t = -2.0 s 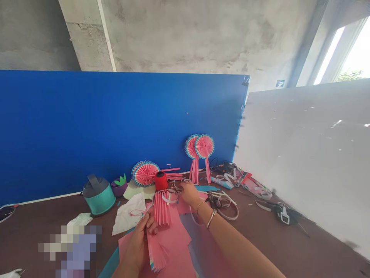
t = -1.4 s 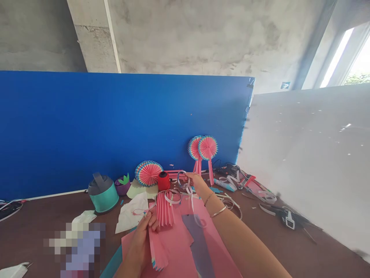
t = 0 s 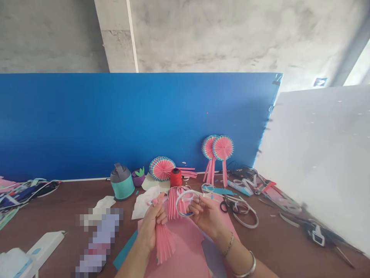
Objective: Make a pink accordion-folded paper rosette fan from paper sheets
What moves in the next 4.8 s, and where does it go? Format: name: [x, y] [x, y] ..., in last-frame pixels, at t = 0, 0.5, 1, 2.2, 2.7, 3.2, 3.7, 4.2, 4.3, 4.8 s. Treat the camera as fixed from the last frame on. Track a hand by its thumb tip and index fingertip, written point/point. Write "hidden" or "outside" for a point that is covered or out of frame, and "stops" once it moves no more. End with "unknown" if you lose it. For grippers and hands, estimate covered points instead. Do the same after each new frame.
pink accordion-folded paper strip with blue tips: [163, 234] [161, 233] [152, 228] [167, 221] [170, 222] [165, 219] [161, 215] [160, 226] [160, 226] [166, 232]
thin white tape roll: [187, 203] [181, 206] [183, 199] [188, 217] [189, 218] [190, 218] [188, 227] [193, 226] [193, 223] [186, 232]
left hand: [162, 200]/[163, 202] [172, 203]/[169, 206] [150, 195]/[149, 206] [167, 219]/[178, 211] [161, 222]/[178, 213] [163, 224]/[176, 216] [163, 210]/[167, 205] [161, 200]/[165, 197] [157, 197]/[165, 198] [163, 201]/[166, 202]
right hand: [200, 195]/[199, 203] [193, 199]/[192, 207] [191, 204]/[188, 207] [193, 201]/[192, 209] [193, 200]/[195, 210] [193, 200]/[194, 211] [188, 209]/[199, 221] [186, 210]/[186, 218] [187, 207]/[187, 215] [179, 214]/[179, 223]

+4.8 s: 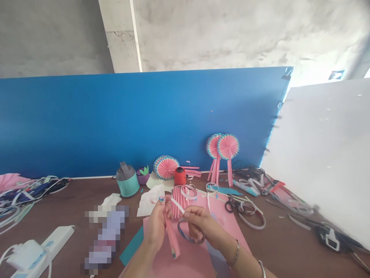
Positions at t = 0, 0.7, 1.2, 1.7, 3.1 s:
pink accordion-folded paper strip with blue tips: [170, 230] [167, 241] [165, 240] [165, 242] [172, 242]
thin white tape roll: [190, 231] [187, 231] [183, 227] [184, 222] [190, 223]
left hand: [167, 199]/[170, 201] [168, 197]/[170, 209] [172, 199]/[165, 212] [175, 201]/[167, 213] [183, 211]/[178, 216]
right hand: [183, 213]/[183, 222] [180, 214]/[177, 225] [180, 214]/[178, 200] [181, 211]/[175, 215] [183, 205]/[187, 213]

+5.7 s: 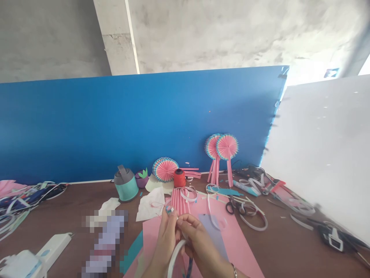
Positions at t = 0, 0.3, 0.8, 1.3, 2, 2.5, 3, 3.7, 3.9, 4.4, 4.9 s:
pink accordion-folded paper strip with blue tips: [175, 230] [175, 231] [175, 231] [176, 231] [172, 228] [166, 223] [163, 220] [160, 218] stops
thin white tape roll: [180, 261] [181, 262] [181, 262] [181, 261] [180, 259] [182, 250] [181, 246] [180, 234] [182, 232] stops
left hand: [173, 213]/[171, 209] [176, 213]/[171, 208] [175, 210]/[171, 206] [176, 213]/[171, 210] [167, 203]/[171, 211] [156, 198]/[157, 203] [153, 198]/[153, 203] [142, 197]/[145, 205] [140, 199]/[145, 207] [141, 200]/[148, 209] [135, 197]/[141, 205]
right hand: [177, 218]/[178, 227] [177, 218]/[177, 227] [177, 218]/[177, 227] [176, 217]/[176, 228] [174, 221]/[172, 232] [174, 227]/[174, 238] [172, 227]/[175, 231] [177, 224]/[178, 232] [178, 223]/[180, 232] [180, 224]/[179, 228] [181, 222]/[184, 231]

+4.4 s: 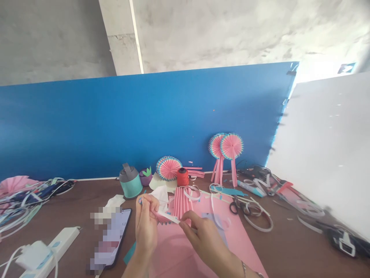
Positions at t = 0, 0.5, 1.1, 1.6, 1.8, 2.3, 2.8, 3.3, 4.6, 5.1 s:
pink accordion-folded paper strip with blue tips: [164, 215] [163, 214] [162, 214] [162, 214] [162, 213] [162, 216] [161, 217] [160, 217] [185, 202] [185, 203]
thin white tape roll: [185, 229] [186, 228] hidden hidden hidden hidden hidden hidden [199, 228] [197, 229]
left hand: [145, 197]/[151, 206] [140, 194]/[145, 202] [143, 194]/[145, 200] [141, 194]/[144, 203] [142, 193]/[145, 202] [141, 193]/[144, 200] [141, 194]/[143, 200] [144, 198]/[140, 200] [175, 178]/[180, 192] [179, 181]/[184, 192]
right hand: [183, 222]/[182, 226] [184, 220]/[187, 229] [184, 219]/[187, 227] [184, 220]/[182, 219] [184, 221]/[179, 211] [184, 223]/[180, 212] [183, 225]/[178, 217] [177, 231]/[174, 224] [194, 212]/[192, 210] [192, 215]/[194, 213]

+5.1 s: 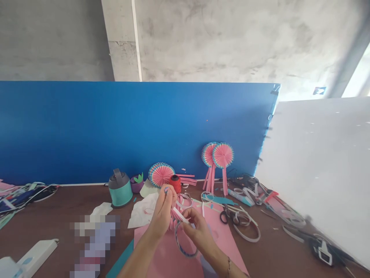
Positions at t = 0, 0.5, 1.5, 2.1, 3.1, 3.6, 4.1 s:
pink accordion-folded paper strip with blue tips: [176, 212] [174, 214] [176, 217] [177, 219] [173, 211] [173, 212] [170, 202]
thin white tape roll: [187, 239] [184, 246] [182, 253] [183, 253] [183, 250] [183, 262] [185, 249]
left hand: [171, 189]/[175, 200] [171, 188]/[174, 201] [168, 184]/[168, 191] [169, 186]/[169, 191] [159, 184]/[160, 188] [162, 183]/[162, 189] [153, 183]/[160, 180]
right hand: [183, 225]/[185, 222] [179, 226]/[181, 225] [178, 234]/[175, 207] [180, 240]/[174, 214] [179, 227]/[178, 229] [179, 222]/[179, 230] [183, 217]/[181, 224]

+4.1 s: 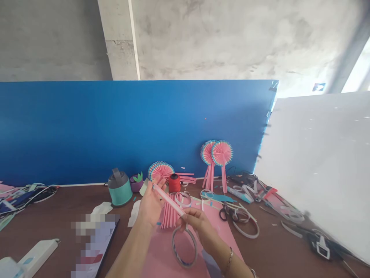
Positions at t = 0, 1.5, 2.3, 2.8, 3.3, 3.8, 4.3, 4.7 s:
pink accordion-folded paper strip with blue tips: [169, 201] [140, 219] [153, 213] [164, 198] [176, 215] [176, 207] [165, 209] [163, 209]
thin white tape roll: [184, 246] [191, 227] [189, 210] [207, 216] [204, 207] [204, 210] stops
left hand: [152, 182]/[159, 179] [174, 210]/[169, 222] [160, 191]/[158, 201] [167, 184]/[172, 192] [182, 195]/[183, 186] [181, 204]/[185, 207] [169, 207]/[172, 206] [169, 206]/[171, 216]
right hand: [182, 215]/[180, 222] [186, 213]/[195, 223] [197, 202]/[195, 207] [204, 197]/[210, 205] [193, 201]/[185, 210] [179, 219]/[179, 229] [178, 220]/[180, 227] [181, 217]/[180, 226]

